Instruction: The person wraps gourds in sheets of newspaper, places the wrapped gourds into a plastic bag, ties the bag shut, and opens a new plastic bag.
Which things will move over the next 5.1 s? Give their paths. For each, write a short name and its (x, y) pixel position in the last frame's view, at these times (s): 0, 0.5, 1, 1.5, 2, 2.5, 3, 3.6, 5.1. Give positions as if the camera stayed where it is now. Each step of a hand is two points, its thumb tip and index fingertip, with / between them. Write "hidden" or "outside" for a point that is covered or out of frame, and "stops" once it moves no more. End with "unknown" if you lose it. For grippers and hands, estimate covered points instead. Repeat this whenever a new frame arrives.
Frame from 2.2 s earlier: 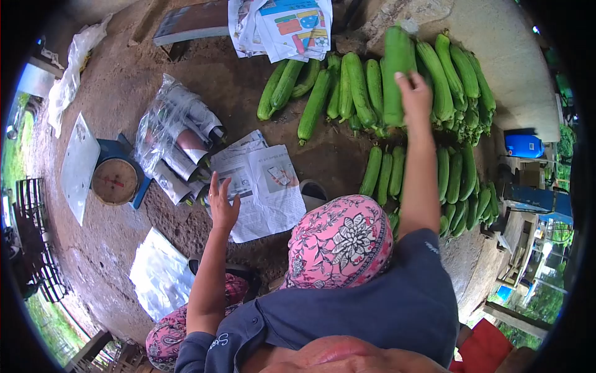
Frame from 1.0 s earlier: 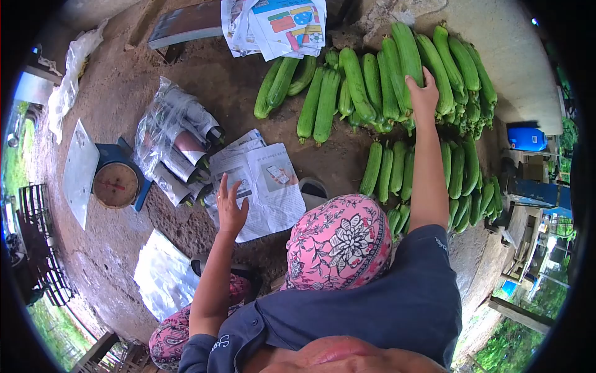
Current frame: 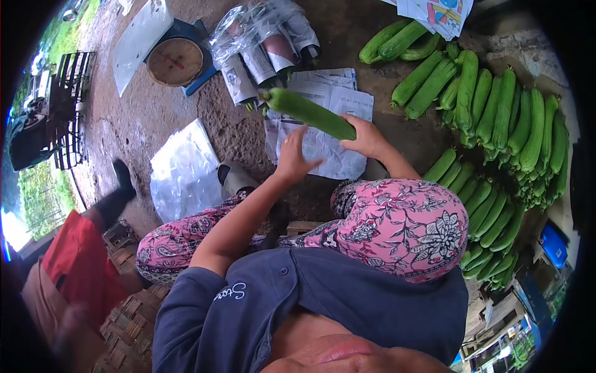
long green gourd: (310, 114) (315, 136) (325, 137) (324, 131) (323, 134) (319, 128) (318, 118) (325, 60) (298, 32)
newspaper sheet with phone picture: (321, 132) (321, 132) (321, 123) (325, 118) (327, 125) (320, 127) (319, 118) (328, 63) (298, 32)
clear plastic bag of wrapped gourds: (256, 33) (256, 33) (256, 33) (256, 33) (256, 33) (256, 33) (256, 33) (256, 33) (262, 21)
left hand: (318, 155)/(310, 129) (302, 170)/(302, 165) (309, 145)/(309, 142) (301, 132)/(301, 131) (306, 124)/(304, 117) (312, 128)/(321, 131) (306, 98)/(313, 96) (312, 30)/(313, 28) (313, 52)/(315, 25)
right hand: (343, 143)/(339, 118) (348, 147)/(342, 127) (349, 151)/(345, 130) (347, 134)/(350, 122) (330, 145)/(322, 129) (323, 139)/(323, 120) (335, 108)/(338, 96) (332, 79)/(339, 56) (370, 56)/(381, 39)

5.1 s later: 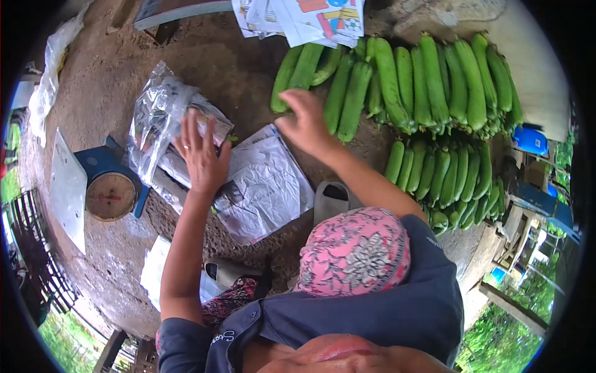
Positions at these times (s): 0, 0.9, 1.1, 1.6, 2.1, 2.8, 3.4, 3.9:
curved long green gourd: (389, 82) (401, 80) (406, 97) (417, 115) (254, 194) (255, 213) (267, 201) (263, 199)
left hand: (225, 144)/(213, 116) (271, 236)/(269, 208) (272, 237)/(270, 211) (273, 237)/(267, 214) (261, 236)/(256, 216) (264, 237)/(264, 225) (253, 214)/(249, 212) (271, 228)/(267, 233)
right hand: (282, 119)/(285, 94) (420, 104)/(408, 101) (433, 135)/(415, 125) (427, 150)/(404, 118) (289, 199)/(277, 186) (285, 204)/(269, 200) (284, 234)/(279, 230) (273, 207)/(260, 202)

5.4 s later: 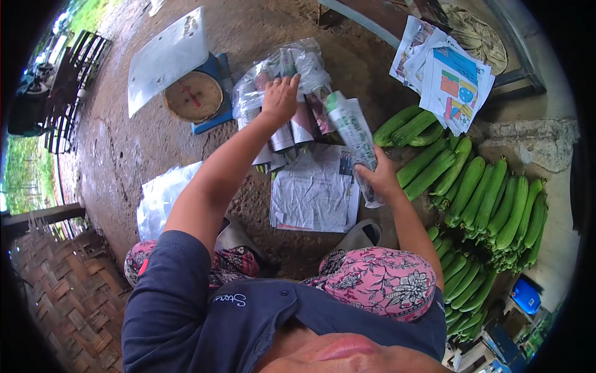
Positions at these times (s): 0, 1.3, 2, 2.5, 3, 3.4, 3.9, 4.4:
curved long green gourd: (355, 145) (337, 87) (341, 102) stops
straight green gourd: (414, 127) (414, 127) (413, 129) (371, 186) (312, 199) (312, 207) (312, 202) (312, 202)
crinkled newspaper sheet: (355, 145) (335, 88) (341, 102) stops
left hand: (293, 98)/(297, 76) (333, 90)/(334, 82) (304, 237)/(322, 208) (296, 231)/(309, 211) (295, 229)/(301, 218) (293, 228)/(298, 220) (277, 223)/(279, 220) (277, 208)/(276, 206)
right hand: (358, 167)/(366, 143) (343, 91)/(350, 87) (401, 125)/(431, 120) (370, 212)/(374, 194) (332, 205)/(323, 193) (334, 241)/(331, 228) (328, 236)/(330, 222) (330, 226)/(331, 222)

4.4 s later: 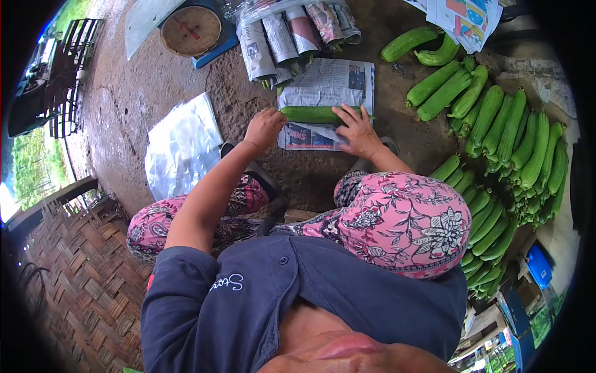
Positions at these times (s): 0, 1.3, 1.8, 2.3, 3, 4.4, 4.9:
straight green gourd: (321, 115) (323, 98) (319, 112) (358, 40) (354, 37) (343, 17) (343, 17)
newspaper sheet with dense text: (325, 98) (325, 90) (317, 106) (357, 42) (353, 38) (343, 17) (343, 17)
left hand: (283, 123)/(282, 121) (312, 128)/(310, 127) (313, 94)/(320, 91) (360, 29)/(358, 33) outside (304, 156)/(318, 138) (299, 151)/(309, 133)
right hand: (342, 140)/(343, 135) (324, 109)/(321, 92) (336, 110)/(339, 92) (368, 71)/(379, 49) (361, 44)/(367, 30) (405, 28)/(416, 23) (402, 35)/(430, 33)

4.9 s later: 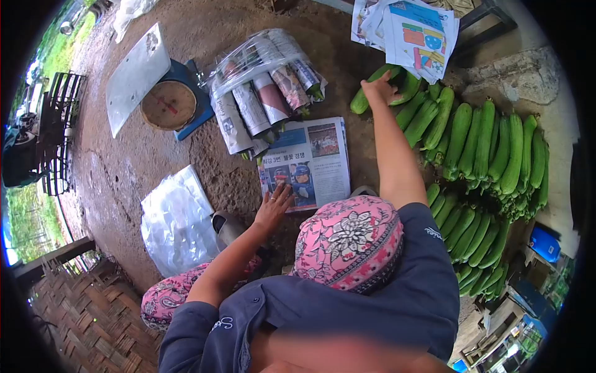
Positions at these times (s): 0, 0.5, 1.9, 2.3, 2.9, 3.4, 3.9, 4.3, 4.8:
slightly bent green gourd: (372, 89) (353, 153) (300, 182) (300, 178) (301, 177) (304, 172) (305, 164) (303, 188) (299, 127)
newspaper sheet with sports photos: (304, 166) (304, 166) (304, 166) (302, 166) (302, 163) (302, 158) (304, 156) (301, 184) (299, 127)
left hand: (284, 214)/(291, 195) (283, 215)/(290, 196) (286, 209)/(288, 201) (282, 200)/(284, 196) (287, 202)/(286, 196) (286, 180)/(288, 175) (293, 193)/(291, 193) (293, 168)/(300, 168) (295, 114)/(297, 116)
right hand: (364, 81)/(391, 71) (355, 151)/(356, 144) (321, 204)/(318, 195) (325, 205)/(327, 200) (325, 193)/(325, 189) (320, 178)/(319, 173) (304, 170)/(298, 163) (304, 187)/(303, 175) (313, 159)/(321, 126)

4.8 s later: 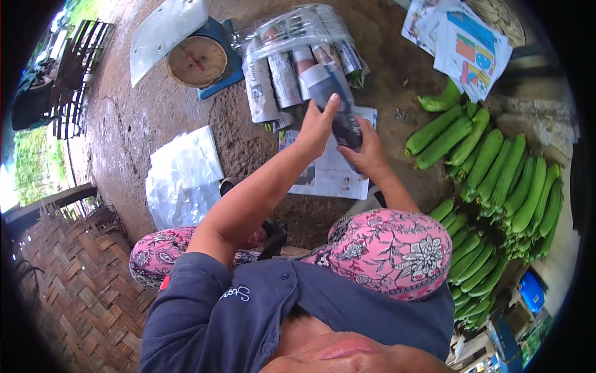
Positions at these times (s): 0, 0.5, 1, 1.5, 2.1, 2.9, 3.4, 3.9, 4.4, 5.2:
long green gourd: (328, 56) (328, 56) (328, 56) (328, 56) (328, 56) (328, 56) (328, 56) (322, 69) stops
curved long green gourd: hidden hidden hidden hidden hidden hidden hidden (346, 52) (348, 57) (325, 47)
straight green gourd: (346, 53) (346, 53) (346, 53) (346, 53) (346, 53) (346, 53) (346, 53) (340, 59) (340, 62) (332, 60)
slightly bent green gourd: (333, 109) (332, 70) (282, 99) (243, 103) (230, 89) (232, 82) (229, 82) (237, 83) (239, 87) (238, 89)
newspaper sheet with phone picture: (328, 56) (328, 56) (328, 56) (328, 56) (328, 56) (328, 56) (328, 56) (322, 69) stops
crinkled newspaper sheet: hidden hidden hidden hidden hidden hidden hidden (346, 52) (348, 57) (325, 47)
newspaper sheet with dense text: (346, 53) (346, 53) (346, 53) (346, 53) (346, 53) (346, 53) (346, 53) (340, 59) (340, 62) (332, 60)
newspaper sheet with sports photos: (333, 109) (335, 70) (283, 99) (243, 103) (229, 89) (231, 82) (229, 82) (237, 83) (239, 87) (238, 89)
clear plastic bag of wrapped gourds: (293, 35) (273, 38) (272, 39) (259, 39) (253, 40) (265, 43) (273, 44) (283, 43) (284, 45) (274, 47)
left hand: (333, 95)/(334, 98) (231, 74)/(234, 66) (241, 65)/(239, 61) (233, 64)/(232, 61) (224, 70)/(226, 68) (224, 76)/(224, 71) (224, 78)/(224, 74) (238, 87)/(234, 74) (236, 83)/(234, 77) (233, 88)/(235, 86)
right hand: (341, 145)/(356, 114) (345, 81)/(346, 69) (282, 118)/(298, 98) (251, 134)/(260, 105) (231, 112)/(242, 85) (237, 104)/(234, 81) (233, 87)/(241, 62) (340, 44)/(339, 35) (343, 45)/(347, 43) (308, 57)/(308, 47)

